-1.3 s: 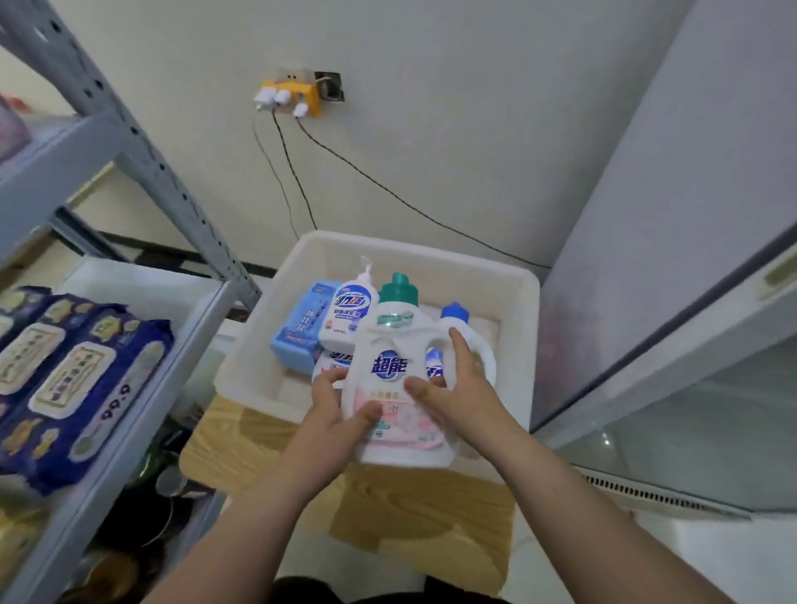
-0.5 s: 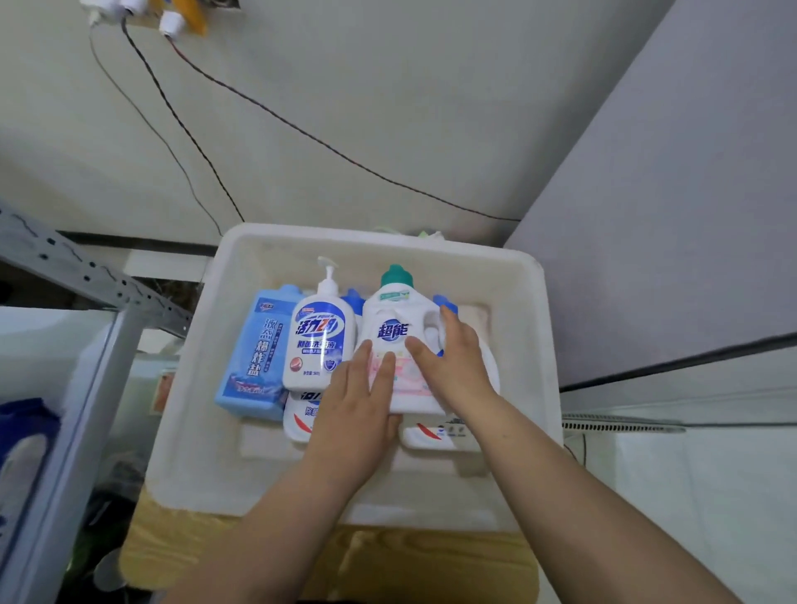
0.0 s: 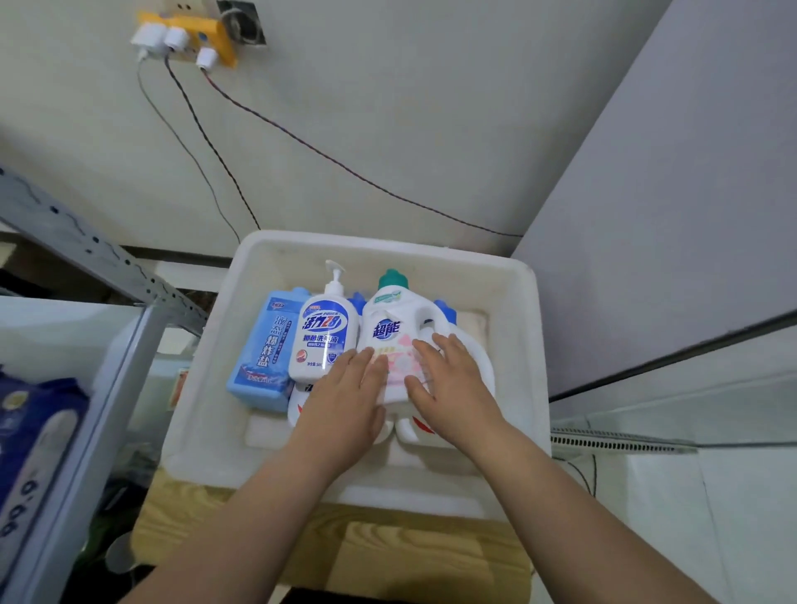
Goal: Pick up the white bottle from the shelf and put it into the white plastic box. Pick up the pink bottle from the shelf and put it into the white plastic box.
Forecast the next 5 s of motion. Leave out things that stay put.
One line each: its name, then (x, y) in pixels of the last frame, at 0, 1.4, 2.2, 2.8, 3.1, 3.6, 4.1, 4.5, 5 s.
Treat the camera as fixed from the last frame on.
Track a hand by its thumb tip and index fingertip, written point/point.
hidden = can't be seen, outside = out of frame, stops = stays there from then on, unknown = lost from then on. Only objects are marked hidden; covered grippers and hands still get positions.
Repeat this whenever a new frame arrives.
white detergent bottle with green cap: (396, 341) hidden hidden hidden (383, 425) stops

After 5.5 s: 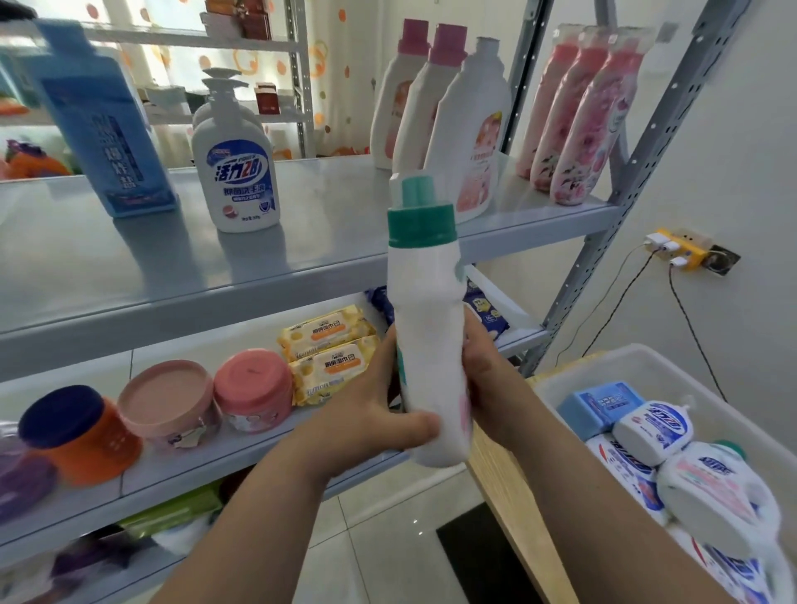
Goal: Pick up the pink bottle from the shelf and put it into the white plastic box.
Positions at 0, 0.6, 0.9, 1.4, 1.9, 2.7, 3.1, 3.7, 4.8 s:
white detergent bottle with green cap: (428, 334) (362, 315) (336, 329) (409, 333) (412, 289) (340, 138) (320, 132) (313, 122) (313, 117)
left hand: (442, 424)/(432, 325) (282, 334)/(309, 321) (344, 367)/(371, 353) (364, 379)/(354, 363) (365, 350)/(354, 310) (330, 263)/(323, 244) (320, 264)/(321, 241) (326, 268)/(318, 244) (461, 190)/(419, 142)
right hand: (429, 330)/(432, 310) (420, 304)/(415, 299) (368, 399)/(356, 337) (481, 355)/(462, 329) (465, 338)/(452, 297) (341, 176)/(382, 154) (340, 160)/(360, 149) (341, 129)/(345, 119) (485, 236)/(482, 234)

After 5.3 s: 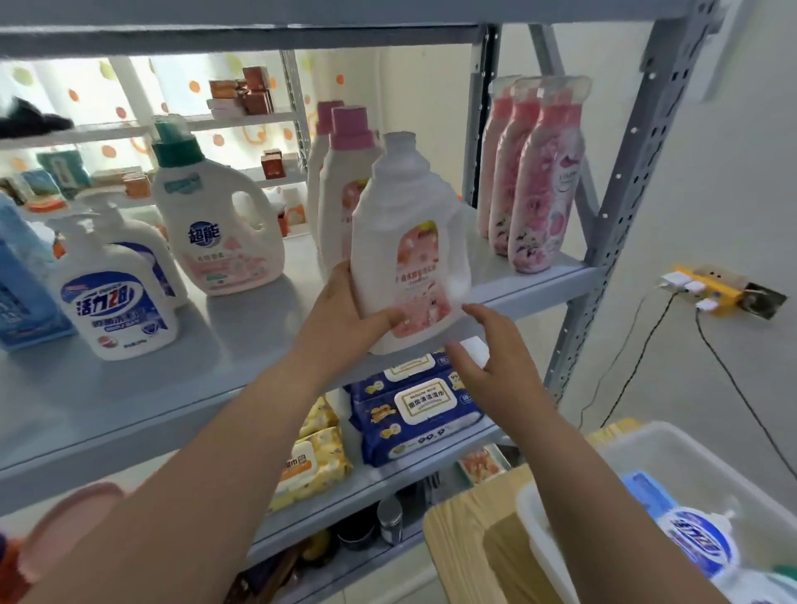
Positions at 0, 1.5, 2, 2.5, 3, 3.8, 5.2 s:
capless white bottle with pink label: (410, 249) outside outside outside outside outside outside
white detergent bottle with pink cap: (345, 193) (345, 193) (345, 193) (345, 193) (345, 193) (345, 193) (349, 211)
left hand: (404, 311)/(366, 260) outside outside outside outside outside/(574, 529) (309, 372)/(309, 318)
right hand: (447, 344)/(461, 307) outside outside outside outside outside/(615, 559) (390, 225)/(386, 227)

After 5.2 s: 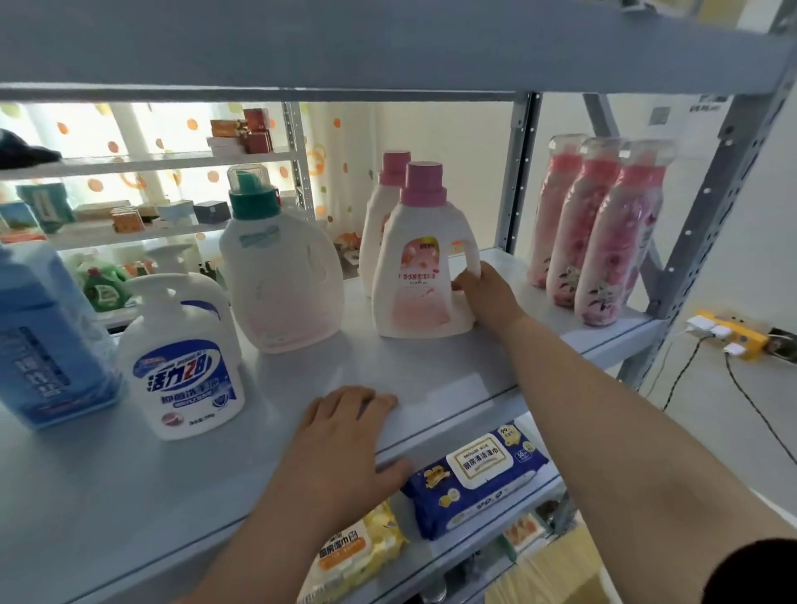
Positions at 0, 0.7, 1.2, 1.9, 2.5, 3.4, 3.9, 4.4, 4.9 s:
white detergent bottle with pink cap: (423, 264) (418, 368) (544, 505) outside outside outside outside (524, 372) (530, 277)
left hand: (411, 450)/(398, 384) (412, 433)/(378, 399) (483, 515)/(514, 495) outside outside outside outside/(384, 603) (445, 379)/(458, 331) (431, 295)/(405, 250)
right hand: (463, 278)/(455, 280) (482, 352)/(464, 328) (560, 550)/(508, 428) outside outside outside (568, 574)/(549, 519) (520, 367)/(562, 321) (512, 298)/(551, 271)

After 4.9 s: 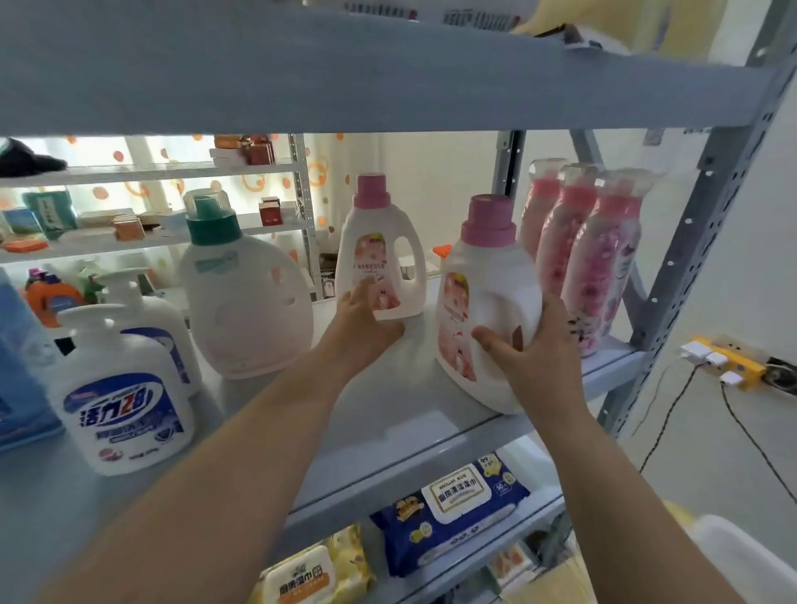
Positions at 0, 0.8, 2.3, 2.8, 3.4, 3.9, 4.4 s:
white detergent bottle with pink cap: (488, 314) (480, 260) (361, 251) stops
white detergent bottle with pink cap: (379, 255) (390, 259) (380, 346) (339, 488) outside outside outside
left hand: (399, 323)/(375, 275) (404, 283)/(358, 261) (384, 407)/(345, 342) (240, 541)/(258, 465) outside outside outside
right hand: (477, 331)/(519, 304) (469, 282)/(501, 265) (438, 323)/(422, 354) (460, 488)/(401, 458) outside outside outside

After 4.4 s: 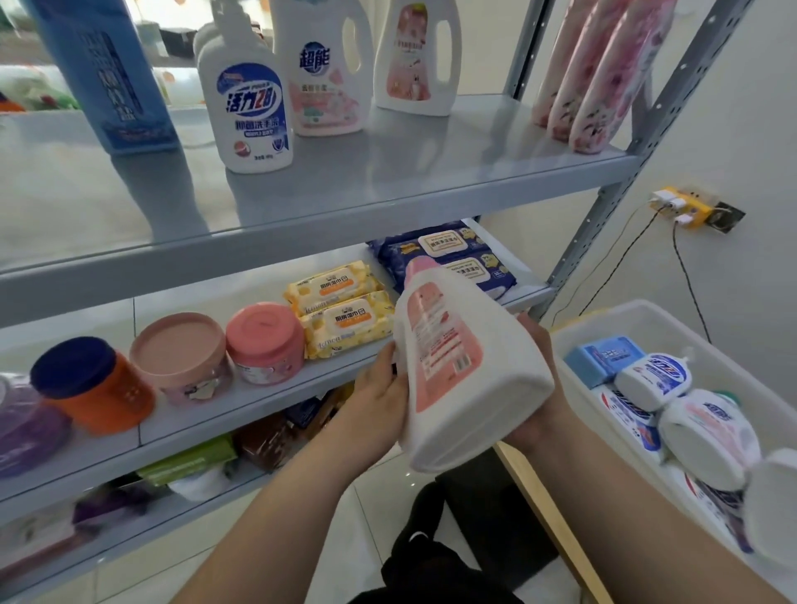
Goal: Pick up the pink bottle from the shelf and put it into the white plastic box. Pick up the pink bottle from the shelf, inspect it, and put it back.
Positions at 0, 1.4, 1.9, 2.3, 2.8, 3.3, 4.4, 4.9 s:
white detergent bottle with pink cap: (463, 361) (438, 331) (488, 228) (517, 67) (482, 70) (451, 57) stops
left hand: (420, 373)/(414, 336) (422, 362)/(383, 286) (491, 281)/(441, 202) (507, 120)/(463, 70) (465, 123)/(434, 70) (439, 118)/(405, 66) (528, 189)/(543, 158) (528, 187)/(542, 160)
right hand: (489, 320)/(436, 317) (480, 297)/(475, 260) (529, 211)/(523, 187) (527, 108)/(548, 57) (481, 127)/(514, 54) (452, 113)/(481, 62) (583, 103)/(635, 81) (577, 109)/(625, 85)

